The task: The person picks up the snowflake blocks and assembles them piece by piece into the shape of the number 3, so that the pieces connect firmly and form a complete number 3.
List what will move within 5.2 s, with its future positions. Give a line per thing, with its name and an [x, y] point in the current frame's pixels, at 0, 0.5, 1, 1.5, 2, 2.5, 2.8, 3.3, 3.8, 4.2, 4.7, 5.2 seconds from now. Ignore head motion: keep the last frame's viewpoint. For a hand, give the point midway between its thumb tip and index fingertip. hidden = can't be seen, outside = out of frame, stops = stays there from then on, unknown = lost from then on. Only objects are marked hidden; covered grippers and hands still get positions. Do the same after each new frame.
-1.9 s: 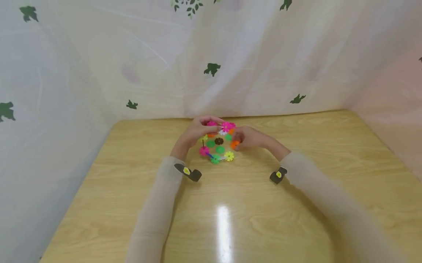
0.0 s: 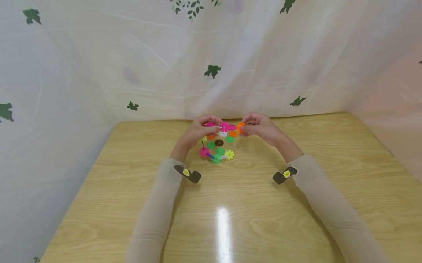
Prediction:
orange snowflake block: [241, 128] [240, 127] [241, 127] [238, 124] [239, 123] [239, 126] [239, 134] [237, 136] [238, 138] [232, 143] [227, 150] [219, 153]
left hand: [221, 126] [222, 127] [221, 126] [221, 126] [222, 126] [222, 125] [222, 127] [215, 111] [217, 131] [221, 135] [220, 138] [216, 138]
right hand: [241, 126] [242, 126] [242, 126] [240, 125] [240, 123] [241, 124] [240, 133] [239, 136] [238, 137] [234, 142] [230, 150] [227, 151]

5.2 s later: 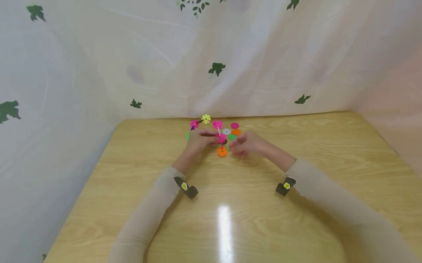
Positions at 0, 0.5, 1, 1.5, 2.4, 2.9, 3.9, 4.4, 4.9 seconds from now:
multicolored snowflake block chain: [218, 125] [212, 124] [216, 121] [219, 123] [223, 123] [225, 122] [225, 118] [225, 117] [223, 120]
green snowflake block: [224, 150] [224, 151] [230, 151] [231, 149] [229, 131] stops
right hand: [231, 150] [223, 150] [231, 152] [232, 150] [230, 131] [230, 130] stops

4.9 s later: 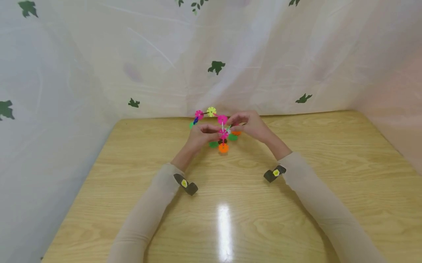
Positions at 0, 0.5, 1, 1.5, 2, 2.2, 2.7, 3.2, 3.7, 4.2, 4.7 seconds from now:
green snowflake block: [233, 137] [233, 137] [233, 137] [232, 138] [232, 140] [234, 142] [234, 136] [235, 124] stops
right hand: [230, 127] [236, 128] [236, 138] [233, 138] [234, 140] [235, 142] [234, 134] [236, 122] stops

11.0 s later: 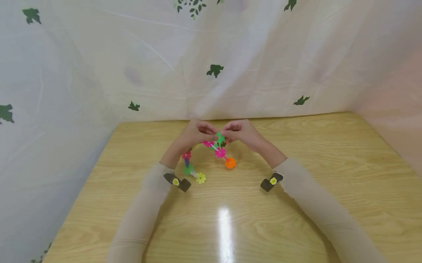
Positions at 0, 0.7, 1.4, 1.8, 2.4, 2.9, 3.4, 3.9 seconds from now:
brown snowflake block: [224, 144] [222, 141] [223, 137] [222, 133] stops
right hand: [222, 133] [222, 144] [223, 137] [223, 131] stops

